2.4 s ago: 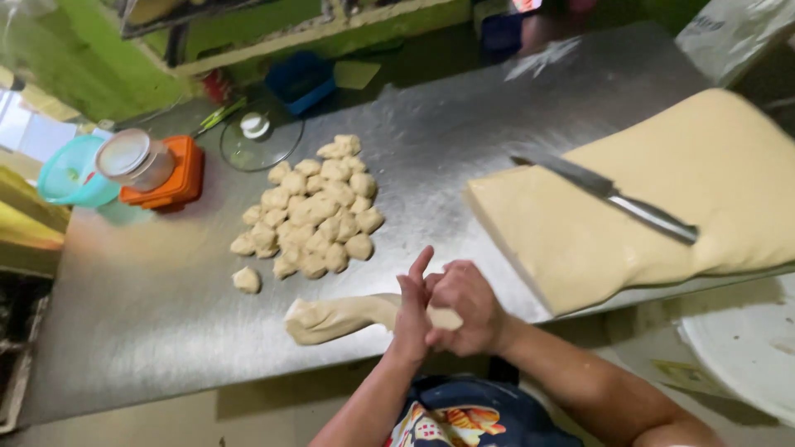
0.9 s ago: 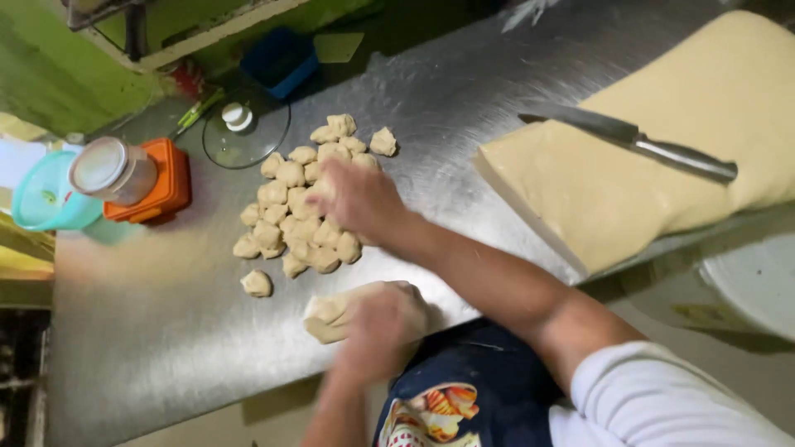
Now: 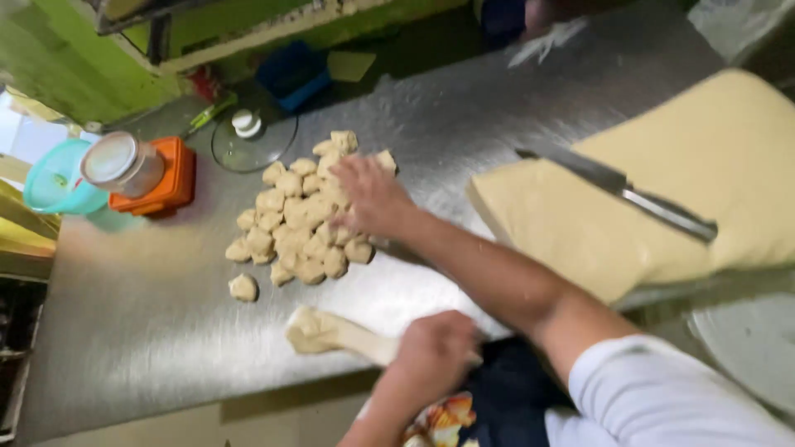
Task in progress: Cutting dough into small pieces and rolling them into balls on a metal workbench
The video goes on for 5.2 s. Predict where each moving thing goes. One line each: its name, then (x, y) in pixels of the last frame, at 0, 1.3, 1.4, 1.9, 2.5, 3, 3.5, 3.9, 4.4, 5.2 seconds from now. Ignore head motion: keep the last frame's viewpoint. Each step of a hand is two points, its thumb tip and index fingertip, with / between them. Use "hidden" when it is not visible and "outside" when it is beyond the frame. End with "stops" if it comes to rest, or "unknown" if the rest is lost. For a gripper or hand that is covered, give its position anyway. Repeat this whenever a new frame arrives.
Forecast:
long dough strip: (366, 341) (323, 350) (337, 347) (350, 323) (326, 361) (336, 323) (382, 328) (378, 310) (368, 340) (388, 311)
left hand: (456, 338)/(456, 347) (298, 296)/(324, 283) (306, 281)/(332, 275) (282, 287)/(305, 266) (390, 339)/(404, 353) (316, 258)/(347, 264) (309, 263)/(340, 246) (370, 292)/(372, 301) (334, 274)/(357, 258) (319, 269)/(350, 250)
right hand: (325, 227)/(331, 190) (277, 319)/(279, 285) (290, 305)/(299, 282) (309, 302)/(327, 297) (298, 233)/(321, 197) (302, 290)/(309, 265) (332, 293)/(342, 278) (331, 240)/(346, 231) (326, 261)/(338, 262) (333, 266)/(352, 273)

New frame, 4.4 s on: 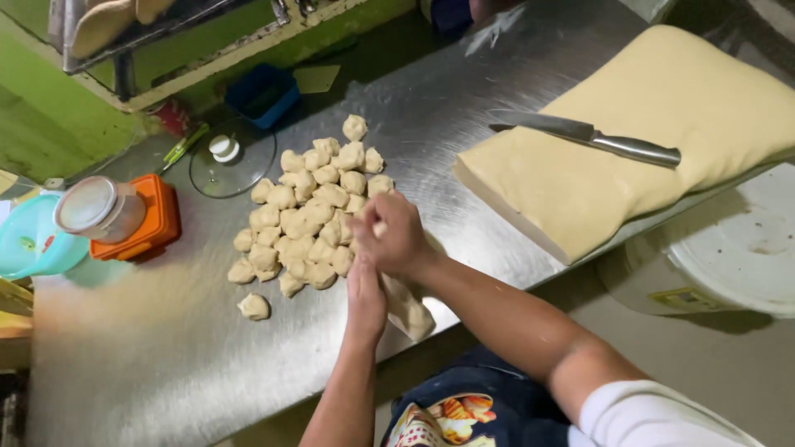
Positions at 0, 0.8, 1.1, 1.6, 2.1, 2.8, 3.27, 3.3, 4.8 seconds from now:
long dough strip: (404, 304) (421, 271) (404, 303) (369, 340) (443, 306) (438, 309) (446, 285) (446, 280) outside
left hand: (361, 246)/(376, 230) (348, 241)/(368, 222) (362, 257)/(384, 255) (298, 287)/(333, 254) (455, 277)/(448, 285) (379, 282)/(378, 290) (486, 293)/(471, 258) (482, 282)/(464, 248) (398, 357)/(438, 375)
right hand: (348, 236)/(359, 236) (363, 234)/(380, 239) (351, 253)/(355, 238) (314, 312)/(337, 290) (353, 213)/(365, 181) (498, 302)/(459, 263) (446, 321)/(437, 281) (444, 309)/(434, 272) (418, 421)/(407, 375)

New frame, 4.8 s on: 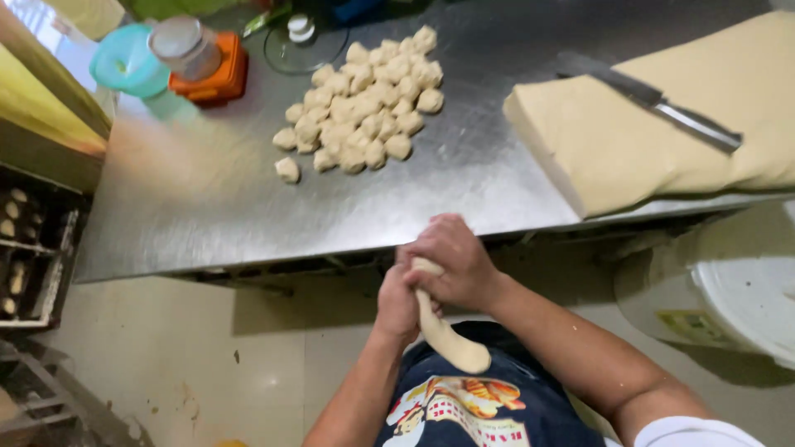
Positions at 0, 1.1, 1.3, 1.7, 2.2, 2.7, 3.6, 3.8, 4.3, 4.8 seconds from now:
long dough strip: (440, 333) (465, 241) (544, 292) (404, 264) (470, 283) (440, 264) (387, 290) (483, 354) hidden hidden
steel kitchen knife: (656, 103) (656, 103) (656, 103) (656, 103) (656, 103) (656, 103) (656, 103) (656, 103) (638, 110) (613, 160)
left hand: (401, 240)/(431, 266) (443, 221)/(463, 229) (530, 267)/(518, 286) (374, 226)/(411, 227) (469, 253)/(479, 269) (400, 231)/(427, 238) (377, 268)/(392, 289) (482, 341)/(475, 345) (337, 168)/(303, 171) (546, 164)/(536, 116)
right hand: (402, 281)/(404, 247) (439, 195)/(451, 191) (432, 177)/(441, 145) (374, 231)/(382, 218) (402, 188)/(406, 155) (430, 254)/(422, 239) (363, 269)/(376, 260) (381, 244)/(390, 202) (627, 140)/(637, 110) (622, 180)/(627, 155)

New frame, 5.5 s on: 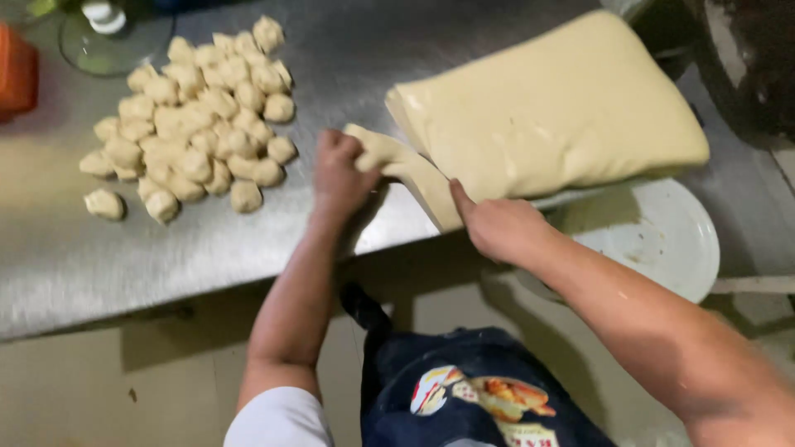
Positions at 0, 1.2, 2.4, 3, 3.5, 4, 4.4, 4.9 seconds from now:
steel kitchen knife: (450, 181) (519, 117) stops
long dough strip: (407, 170) (341, 232) (290, 252) (272, 238) (275, 232) (253, 234) (268, 254) (275, 204)
left hand: (375, 170)/(356, 159) (330, 240)/(326, 226) (240, 202)/(276, 190) (251, 188)/(275, 187) (195, 206)/(231, 185) (160, 174)/(229, 160) (321, 256)/(329, 257) (270, 192)/(272, 180)
right hand: (478, 221)/(456, 187) (377, 236)/(375, 193) (256, 215)/(263, 211) (218, 190)/(240, 186) (255, 255)/(244, 223) (217, 233)/(214, 176) (234, 143)/(262, 103) (216, 141)/(241, 135)

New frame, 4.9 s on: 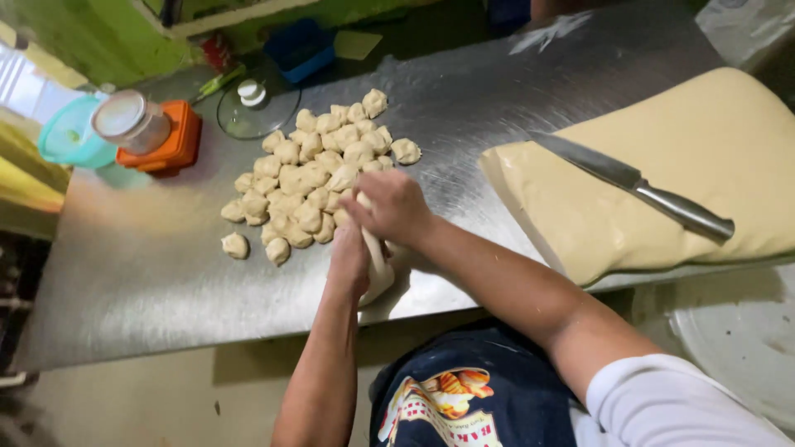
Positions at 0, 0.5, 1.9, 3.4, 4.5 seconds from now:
long dough strip: (378, 263) (386, 285) (426, 303) (437, 219) (401, 288)
left hand: (372, 250)/(374, 239) (339, 253)/(357, 265) (405, 251)/(422, 278) (441, 201)/(403, 169) (381, 233)/(415, 255)
right hand: (338, 210)/(358, 204) (329, 232)/(347, 233) (365, 244)/(356, 201) (424, 191)/(434, 156) (377, 276)/(389, 240)

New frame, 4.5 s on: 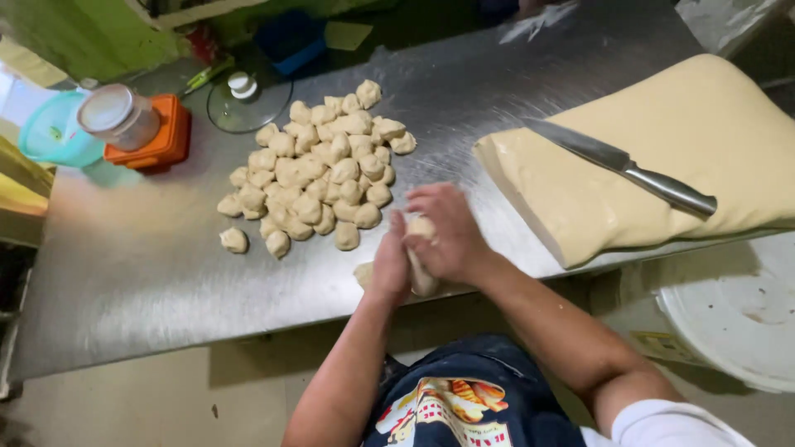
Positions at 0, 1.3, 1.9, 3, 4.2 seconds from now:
long dough strip: (417, 263) (377, 254) (374, 256) (368, 264) (430, 281)
left hand: (394, 211)/(428, 233) (363, 219)/(377, 209) (349, 209)/(379, 209) (371, 249)/(380, 255) (348, 242)/(372, 221)
right hand: (397, 251)/(407, 216) (344, 213)/(351, 208) (341, 213)/(352, 202) (327, 199)/(342, 185) (375, 256)/(390, 250)

